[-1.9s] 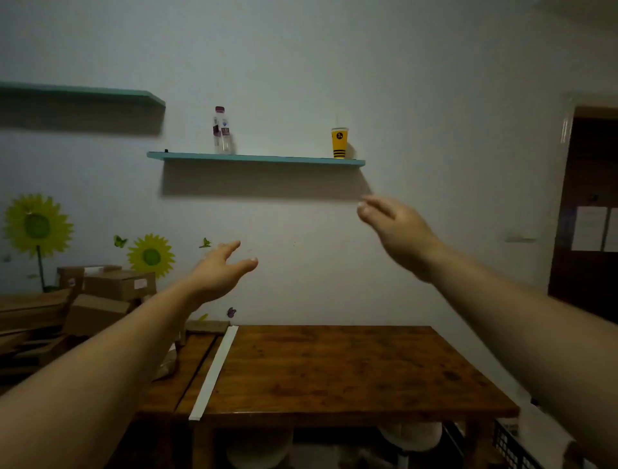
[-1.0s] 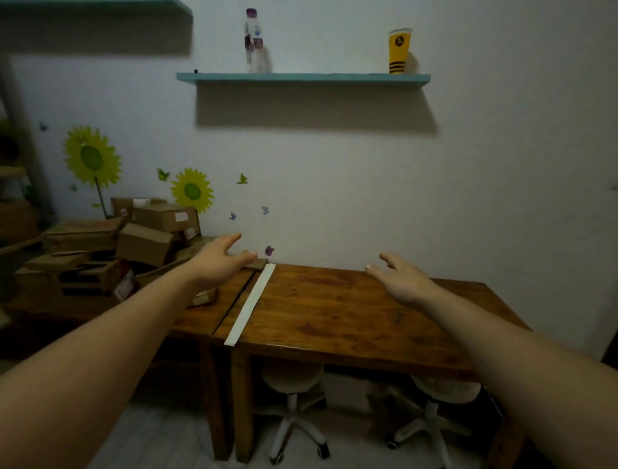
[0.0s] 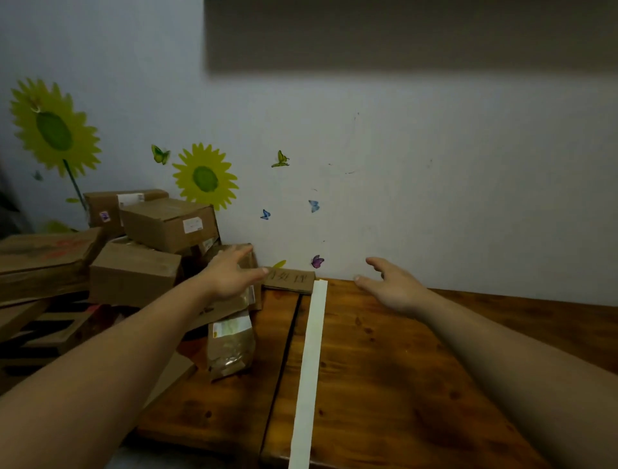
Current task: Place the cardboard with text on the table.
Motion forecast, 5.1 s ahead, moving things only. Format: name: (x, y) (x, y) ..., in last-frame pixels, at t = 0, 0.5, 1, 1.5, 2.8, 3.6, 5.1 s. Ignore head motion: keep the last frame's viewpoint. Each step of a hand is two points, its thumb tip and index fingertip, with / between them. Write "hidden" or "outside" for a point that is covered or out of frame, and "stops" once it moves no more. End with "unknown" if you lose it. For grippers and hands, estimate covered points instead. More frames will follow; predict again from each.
cardboard sign reading 待处理: (289, 280) (289, 280) (289, 278) (287, 288) (314, 261) (375, 289) hidden
cardboard sign reading 处理中: hidden hidden hidden hidden hidden (320, 252) (364, 258)
left hand: (267, 267)/(250, 242) (281, 242)/(271, 231) (283, 268)/(276, 260) (279, 277)/(262, 272) (284, 244)/(288, 247) (300, 238)/(301, 239) (330, 239)/(334, 243)
right hand: (352, 272)/(364, 253) (320, 249)/(328, 240) (304, 269)/(310, 267) (300, 281)/(305, 281) (345, 258)/(345, 263) (398, 285)/(398, 284) (405, 258)/(403, 262)

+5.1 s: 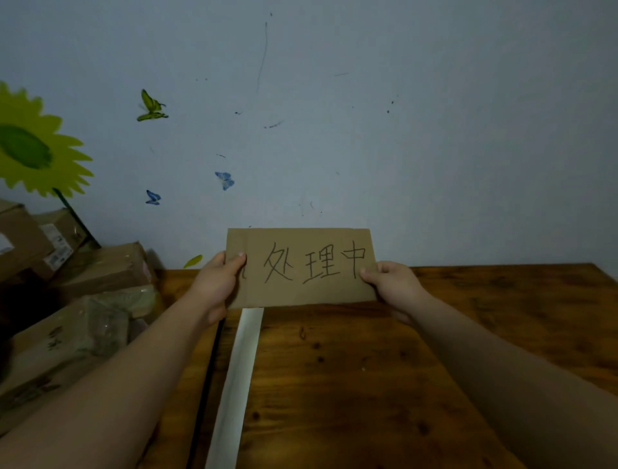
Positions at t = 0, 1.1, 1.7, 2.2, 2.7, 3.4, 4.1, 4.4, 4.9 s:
cardboard sign reading 处理中: (301, 266) (406, 288) stops
cardboard sign reading 已完成: hidden (308, 253) (316, 261) (384, 271) (494, 287) (497, 288) (488, 284) (479, 282) (479, 282)
cardboard sign reading 异常: hidden hidden hidden hidden (447, 246) (541, 228) (529, 226) (595, 227) outside
left hand: (243, 251)/(251, 252) (298, 241)/(295, 240) (306, 246)/(309, 244) (362, 248)/(362, 247) (349, 244)/(346, 242) (441, 234)/(444, 235) (440, 234)/(438, 235) (480, 233)/(480, 234) (541, 239)/(530, 244)
right hand: (359, 268)/(357, 274) (445, 287)/(449, 277) (412, 285)/(412, 276) (452, 258)/(444, 258) (572, 287)/(566, 282) (555, 278)/(549, 279) (512, 274)/(501, 271) (537, 248)/(532, 225) outside

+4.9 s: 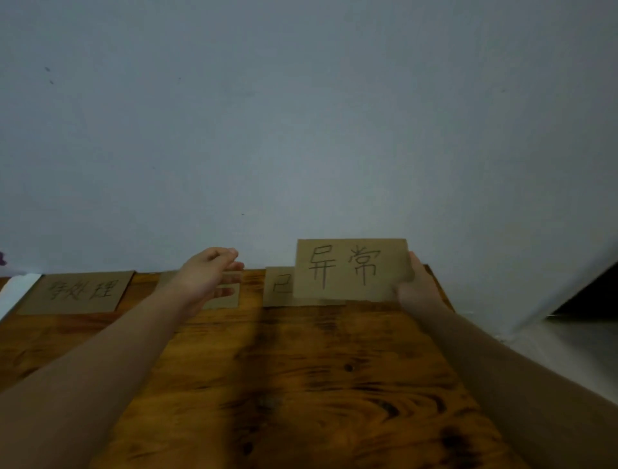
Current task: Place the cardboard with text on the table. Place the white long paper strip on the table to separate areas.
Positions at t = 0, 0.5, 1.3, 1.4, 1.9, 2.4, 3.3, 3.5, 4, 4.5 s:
cardboard sign reading 异常: (352, 270) (409, 287) (391, 284) (393, 282) stops
long white paper strip: (14, 293) (14, 293) (14, 293) (14, 293) (14, 293) (14, 293) outside outside outside outside
left hand: (236, 249)/(239, 253) (371, 286)/(363, 272) (377, 294)/(376, 274) (373, 290)/(368, 267) (167, 341)/(143, 312) outside outside outside outside outside
right hand: (395, 278)/(390, 255) (444, 285)/(443, 273) (419, 288)/(415, 278) (419, 286)/(417, 273) (272, 304)/(280, 281) outside/(25, 355) outside outside outside outside

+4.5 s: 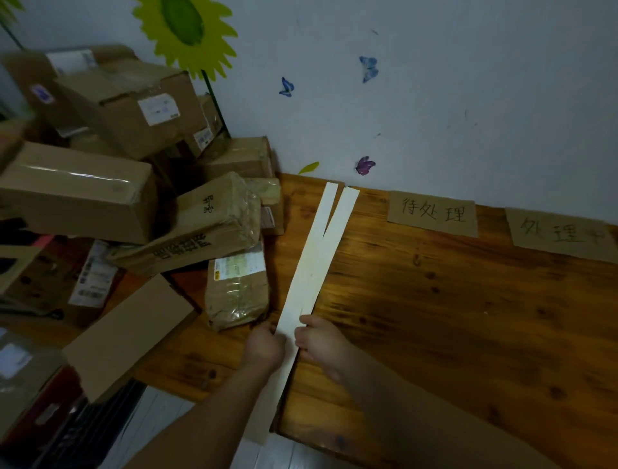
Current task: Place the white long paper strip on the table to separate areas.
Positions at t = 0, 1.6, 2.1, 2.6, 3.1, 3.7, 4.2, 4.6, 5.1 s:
long white paper strip: (301, 308) (385, 312) (375, 311) (368, 309) (361, 308) (361, 297) (395, 260) stops
long white paper strip: (317, 232) (314, 255) (314, 255) (314, 255) (314, 255) (297, 275) (279, 248) (344, 234) (604, 334)
left hand: (277, 333)/(280, 327) (395, 231)/(400, 236) unknown
right hand: (293, 338)/(297, 320) (391, 358)/(387, 348) unknown

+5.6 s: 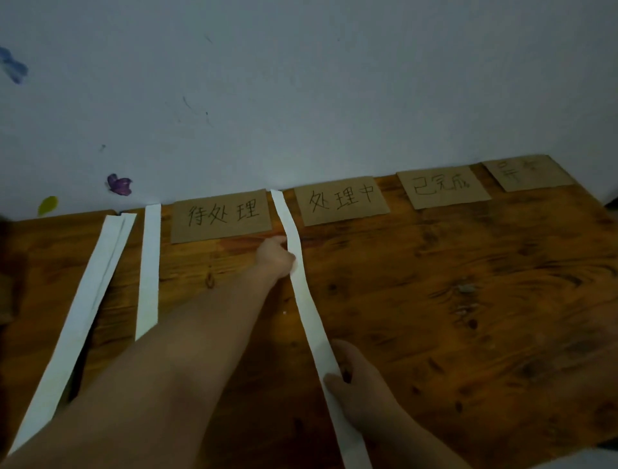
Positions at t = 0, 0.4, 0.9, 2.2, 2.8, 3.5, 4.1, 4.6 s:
long white paper strip: (313, 324) (311, 325) (309, 332) (307, 295) stops
long white paper strip: (68, 329) (68, 329) (68, 329) (71, 408) (238, 382) (460, 314) (434, 287) (449, 284)
left hand: (290, 256)/(286, 238) (297, 270)/(294, 246) (232, 276)/(217, 248) (22, 403)/(31, 394) (169, 289)/(174, 278) (455, 237)/(433, 203) (425, 242)/(416, 214) (418, 236)/(398, 212)
right hand: (323, 369)/(331, 331) (316, 372)/(312, 340) (300, 367)/(294, 331) outside (200, 432)/(200, 423) (524, 369)/(508, 326) (473, 323)/(457, 303) (476, 323)/(457, 301)

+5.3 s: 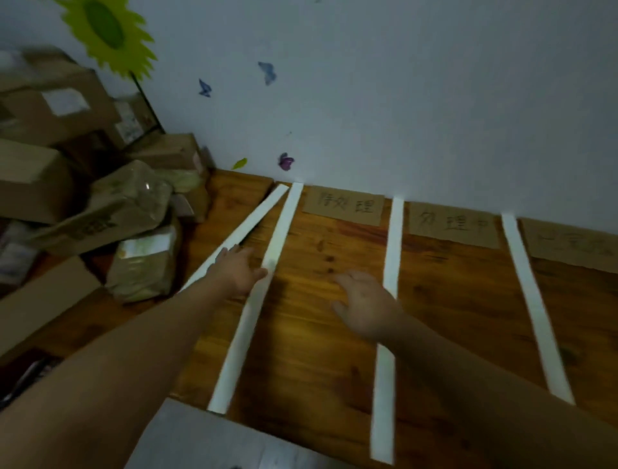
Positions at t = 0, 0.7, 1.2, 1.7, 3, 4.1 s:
long white paper strip: (220, 256) (201, 279) (198, 292) (334, 341) outside outside
left hand: (269, 268)/(252, 250) (197, 293)/(193, 283) (207, 257)/(211, 253) (324, 238)/(317, 222) outside outside
right hand: (328, 297)/(328, 271) (204, 329)/(218, 307) (192, 304)/(210, 296) (337, 368)/(335, 366) outside outside

